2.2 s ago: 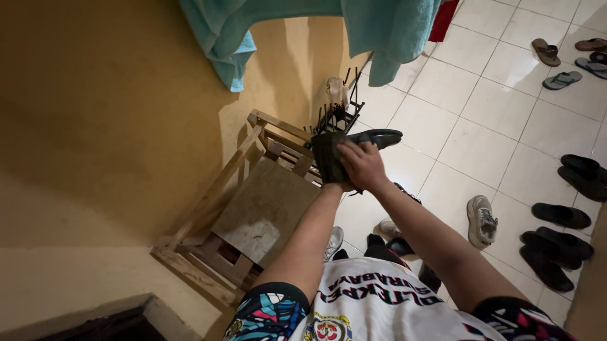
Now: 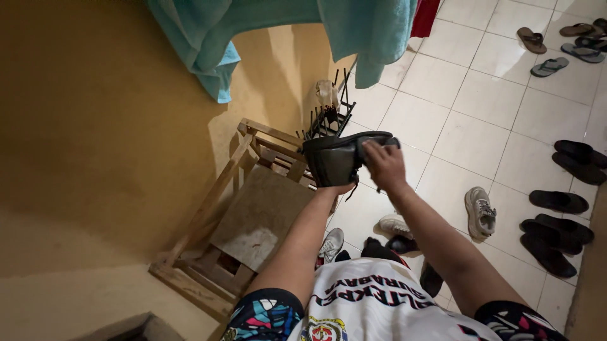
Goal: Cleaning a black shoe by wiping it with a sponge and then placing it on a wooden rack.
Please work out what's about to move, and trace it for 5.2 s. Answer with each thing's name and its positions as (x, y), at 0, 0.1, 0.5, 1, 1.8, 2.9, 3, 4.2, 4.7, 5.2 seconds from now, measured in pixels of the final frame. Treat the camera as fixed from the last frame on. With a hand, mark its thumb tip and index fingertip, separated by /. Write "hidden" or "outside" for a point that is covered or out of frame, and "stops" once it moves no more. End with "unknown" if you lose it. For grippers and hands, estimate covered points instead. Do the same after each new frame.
black leather shoe: hidden (345, 157) (345, 155) (346, 157) (344, 154) (349, 165) (343, 169) (339, 161) (345, 157) (339, 153)
dark sponge: (368, 149) (383, 146) (367, 147) (383, 161) (380, 149) (369, 140) (350, 154) (353, 152) (354, 158) (352, 157)
right hand: (364, 159)/(365, 144) (377, 153)/(378, 139) (364, 155)/(363, 141) (393, 144)/(395, 139) (375, 150)/(377, 137) (366, 143)/(365, 132) (352, 158)/(349, 147) (354, 158)/(354, 145) (356, 168)/(356, 154) (352, 164)/(352, 149)

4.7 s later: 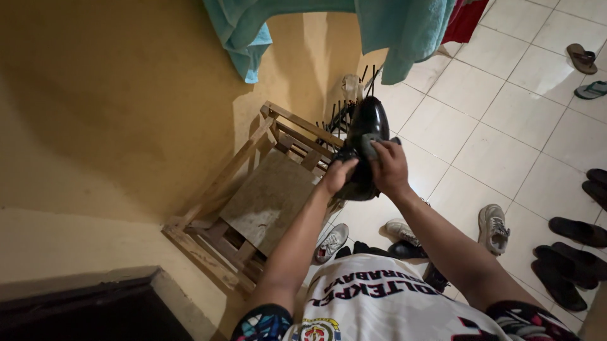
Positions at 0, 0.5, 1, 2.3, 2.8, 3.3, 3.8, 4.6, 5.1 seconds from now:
dark sponge: (371, 147) (368, 147) (362, 161) (355, 194) (356, 157) (356, 196) (358, 146) (350, 155) (350, 151)
left hand: (354, 160)/(364, 160) (353, 155)/(360, 150) (345, 148)/(359, 149) (338, 142)/(354, 143) (339, 141)/(354, 143) (349, 157)/(354, 158) (339, 150)/(348, 152) stops
right hand: (371, 157)/(374, 143) (368, 154)/(371, 138) (361, 171)/(359, 153) (358, 198)/(348, 191) (350, 164)/(350, 152) (357, 196)/(350, 191) (353, 154)/(354, 140) (350, 166)/(345, 152) (347, 160)/(344, 146)

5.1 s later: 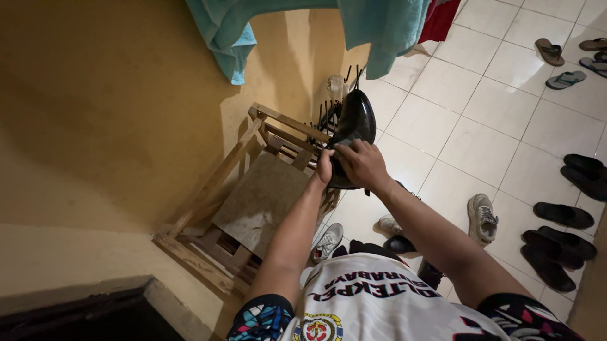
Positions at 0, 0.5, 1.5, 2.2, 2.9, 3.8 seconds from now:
dark sponge: (343, 150) (345, 151) (346, 151) (352, 150) (352, 151) (352, 139)
right hand: (341, 158)/(338, 145) (343, 160)/(340, 148) (345, 160)/(342, 148) (351, 159)/(348, 146) (352, 159)/(348, 148) (351, 148)/(346, 135)

